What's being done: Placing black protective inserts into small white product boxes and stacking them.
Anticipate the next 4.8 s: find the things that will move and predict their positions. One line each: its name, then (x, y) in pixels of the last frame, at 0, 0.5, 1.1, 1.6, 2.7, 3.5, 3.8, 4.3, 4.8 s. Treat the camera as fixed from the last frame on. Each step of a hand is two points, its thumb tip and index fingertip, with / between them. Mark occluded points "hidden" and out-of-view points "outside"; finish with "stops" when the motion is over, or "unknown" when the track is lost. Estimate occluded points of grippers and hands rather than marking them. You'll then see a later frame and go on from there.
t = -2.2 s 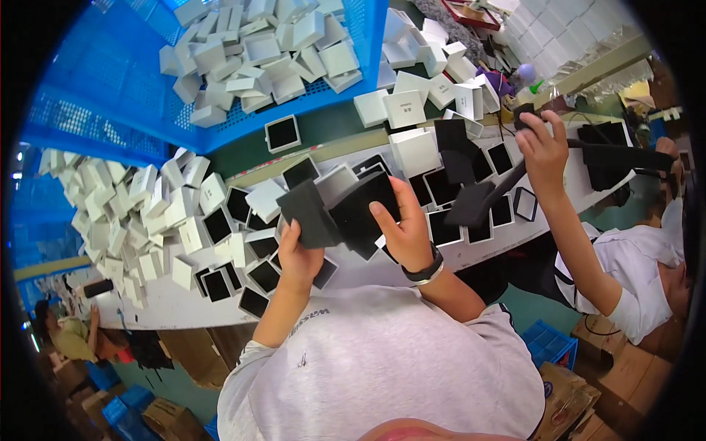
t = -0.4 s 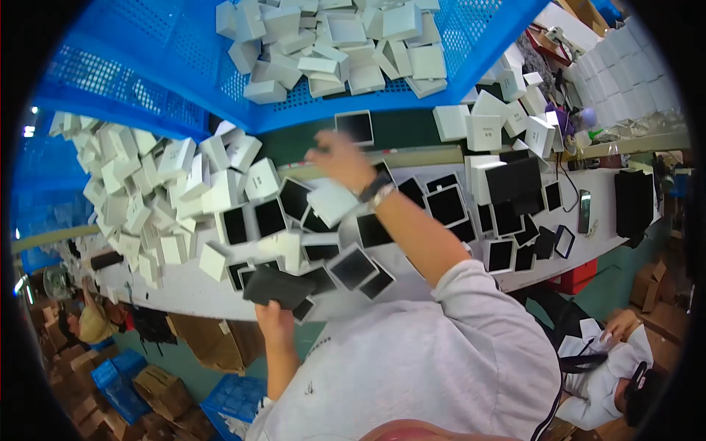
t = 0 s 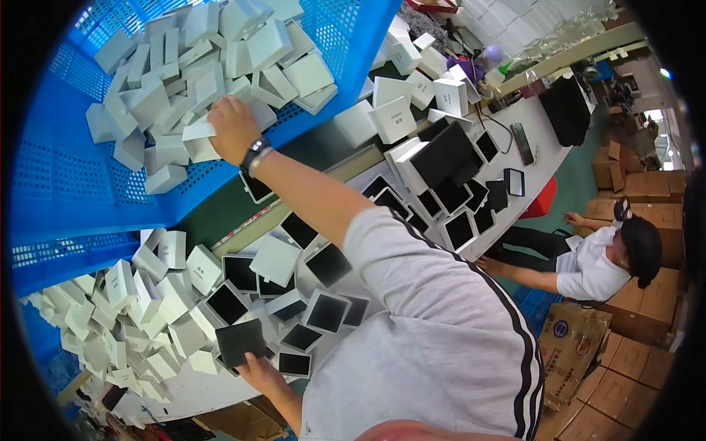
black foam insert: (240, 342) (361, 294) (377, 312) (381, 301) (346, 311) (198, 345) (198, 352) (198, 362) (198, 362)
white box tray: (203, 140) (372, 296) (388, 306) (382, 291) (342, 306) (198, 346) (200, 362) stops
white box tray: hidden hidden hidden hidden hidden (254, 121) (264, 128) (248, 124) (233, 350)
left hand: (245, 354)/(235, 342) (348, 321)/(372, 305) (386, 346)/(373, 303) (385, 317)/(352, 294) (343, 316)/(325, 305) (210, 363)/(193, 369) (240, 335)/(208, 344) (251, 302)/(232, 293) (237, 353)/(225, 348)
right hand: (218, 131)/(217, 119) (372, 266)/(352, 269) (400, 306)/(375, 291) (401, 308)/(385, 276) (378, 316)/(370, 289) (276, 147)/(265, 125) (282, 145)/(272, 137) (275, 146)/(269, 138) (296, 274)/(260, 260)

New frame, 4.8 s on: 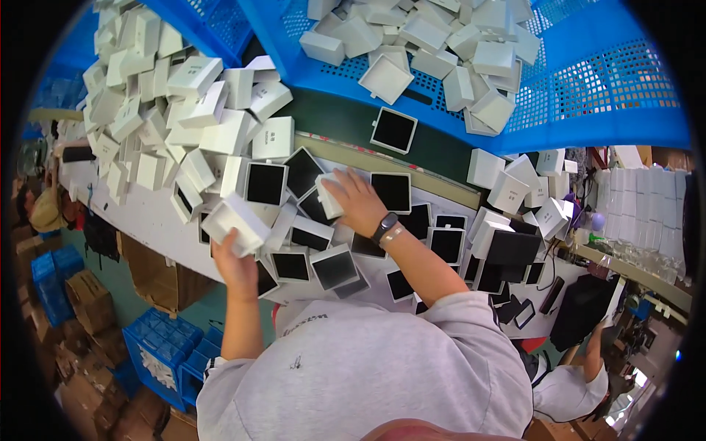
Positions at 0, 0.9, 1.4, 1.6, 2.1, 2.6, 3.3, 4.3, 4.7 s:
white box tray: (235, 224) (265, 269) (353, 262) (386, 289) (386, 283) (397, 295) (395, 293) (380, 290) (363, 272)
white box tray: (333, 195) (329, 218) (358, 270) (388, 284) (390, 282) (406, 296) (410, 307) (393, 303) (372, 286)
black foam insert: hidden hidden (503, 249) (502, 250) (436, 305) (425, 316) (411, 313) (392, 306) (372, 289)
left hand: (234, 229)/(225, 215) (274, 249)/(283, 238) (348, 265)/(346, 253) (382, 284)/(382, 273) (384, 285)/(381, 273) (392, 308)/(390, 286) (401, 306)/(393, 287) (388, 301)/(378, 284) (364, 288)/(357, 270)
right hand: (343, 219)/(332, 182) (348, 228)/(350, 202) (492, 256)/(511, 231) (490, 261)/(510, 230) (437, 306)/(434, 295) (422, 315)/(442, 295) (425, 299)/(442, 287) (399, 313)/(403, 295) (390, 301)/(397, 287)

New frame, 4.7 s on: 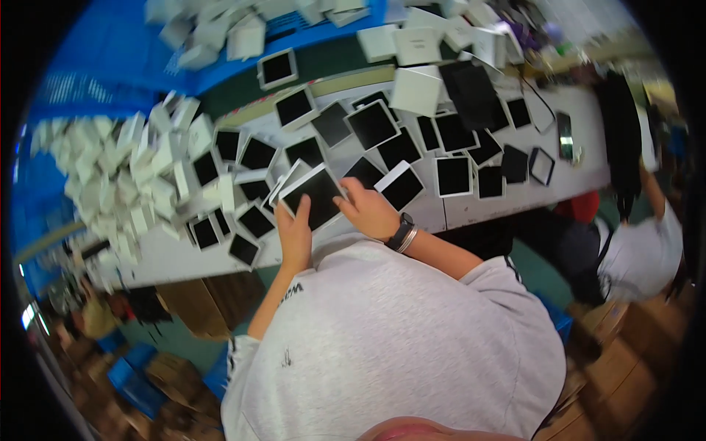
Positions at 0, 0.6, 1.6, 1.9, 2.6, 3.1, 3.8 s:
white box tray: (290, 185) (231, 193) (317, 188) (346, 185) (354, 185) (392, 189) (385, 176)
white box tray: (313, 196) (256, 187) stops
black foam insert: (316, 200) (256, 187) stops
black foam strip: (472, 95) (461, 89) (417, 92) stops
black foam insert: hidden (483, 76) (324, 195) (349, 194) (354, 188) (395, 201) (385, 180)
left hand: (304, 201)/(297, 191) (220, 202)/(209, 190) (336, 214)/(303, 192) (358, 202)/(351, 179) (365, 184)/(361, 172) (397, 200)/(391, 189) (390, 206)/(375, 175)
right hand: (337, 201)/(342, 186) (467, 80)/(482, 74) (344, 214)/(354, 170) (369, 217)/(390, 165) (582, 429)/(599, 437) (424, 211)/(425, 168) (402, 207)/(406, 173)

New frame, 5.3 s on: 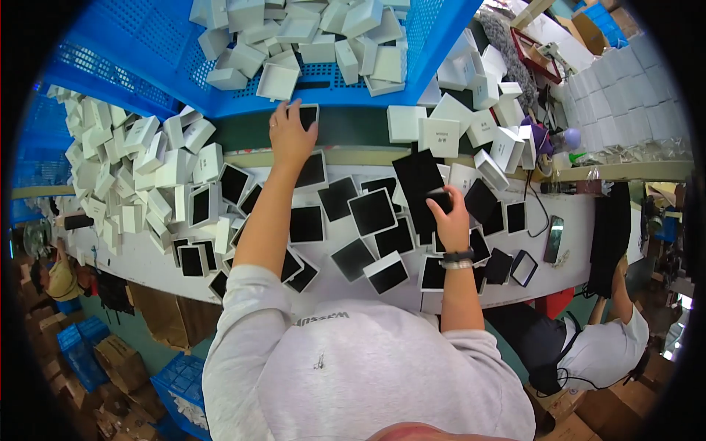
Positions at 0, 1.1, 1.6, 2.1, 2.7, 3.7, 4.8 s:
white box tray: (277, 82) (380, 191) (361, 260) (339, 264) hidden (196, 206) (196, 206)
black foam insert: (438, 204) (386, 205) (364, 249) (341, 259) hidden (196, 206) (196, 206)
black foam insert: (481, 201) (481, 201) (481, 201) (481, 201) (477, 193) (461, 242) (321, 301)
white printed box sleeve: hidden hidden hidden hidden hidden (308, 231) (260, 308)
white tray with black insert: hidden hidden hidden hidden hidden (294, 227) (269, 256)
left hand: (309, 122)/(294, 101) (353, 197)/(344, 176) (354, 282)/(343, 254) (329, 260)/(325, 252) (252, 193)/(213, 181) (295, 240)/(294, 222) (242, 303)/(240, 287)
right hand: (432, 202)/(446, 188) (410, 202)/(416, 186) (369, 267)/(389, 223) (357, 288)/(361, 258) (471, 201)/(496, 186) (461, 261)/(470, 238) (292, 268)/(297, 272)

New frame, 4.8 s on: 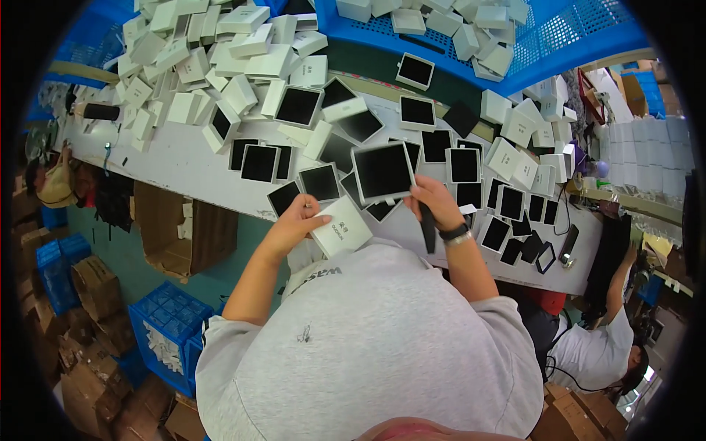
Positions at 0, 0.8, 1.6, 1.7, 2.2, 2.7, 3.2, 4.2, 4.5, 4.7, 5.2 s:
black foam insert: (427, 226) (436, 284) (423, 267) (423, 266) (424, 269) (396, 265) (396, 278) (394, 289) (397, 289) (394, 276) (380, 243)
white printed box sleeve: (341, 228) (350, 180) (340, 205) (342, 206) (336, 190) (324, 179) (319, 180) (371, 209) (364, 218) (361, 224) (179, 213)
white tray with black insert: (383, 172) (382, 239) (390, 231) (394, 230) (407, 213) (405, 202) (398, 211) (379, 198) hidden hidden hidden
left hand: (325, 218)/(320, 203) (339, 205)/(314, 161) (349, 239)/(295, 193) (348, 238)/(291, 194) (360, 239)/(285, 189) (329, 220)/(274, 182) (323, 220)/(275, 182) (348, 243)/(316, 205) (341, 236)/(326, 180) (330, 231)/(327, 188) (171, 223)/(176, 220)
right hand: (409, 189)/(405, 195) (416, 247)/(404, 238) (428, 221)/(417, 216) (430, 221)/(418, 214) (449, 205)/(429, 202) (432, 209)/(419, 213) (422, 223)/(412, 208) (387, 256)/(409, 199) (385, 268)/(384, 200) (365, 262)/(360, 207) (370, 229)/(360, 216)

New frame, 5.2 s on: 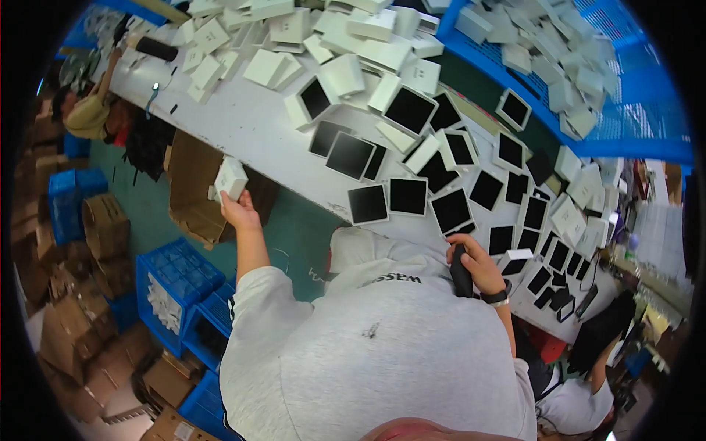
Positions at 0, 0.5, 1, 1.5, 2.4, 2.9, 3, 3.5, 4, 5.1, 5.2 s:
black foam insert: (460, 271) (464, 262) (515, 257) (556, 210) (544, 180) (547, 219) (512, 229) (549, 233) (553, 238) (544, 239) (552, 225)
white tray with black insert: (487, 190) (487, 190) (487, 188) (468, 177) stops
white printed box: (581, 188) (581, 188) (581, 188) (574, 185) (435, 156) hidden hidden hidden hidden hidden hidden
white printed box: (567, 163) (567, 163) (567, 163) (567, 163) (560, 157) (545, 162) (491, 170) (239, 109) (237, 66) hidden hidden
white printed box: (565, 215) (565, 215) (565, 215) (565, 215) (565, 215) (565, 215) (565, 215) (569, 218) (578, 218) (247, 85) (246, 87)
left hand: (220, 189)/(225, 186) (320, 159)/(306, 145) (476, 201)/(496, 186) (458, 199)/(465, 184) (433, 165)/(417, 141) (287, 89)/(299, 84) (360, 133)/(357, 120) (221, 119)/(229, 115) (263, 90)/(261, 89) (231, 92)/(239, 92) (230, 94)/(236, 98)
right hand: (457, 257)/(448, 241) (469, 257)/(468, 230) (527, 264)/(532, 252) (564, 190)/(581, 195) (549, 158)/(571, 172) (561, 172)/(541, 173) (509, 184)/(491, 183) (558, 199)/(576, 208) (563, 214)/(589, 221) (558, 207)/(556, 206) (565, 189)/(567, 189)

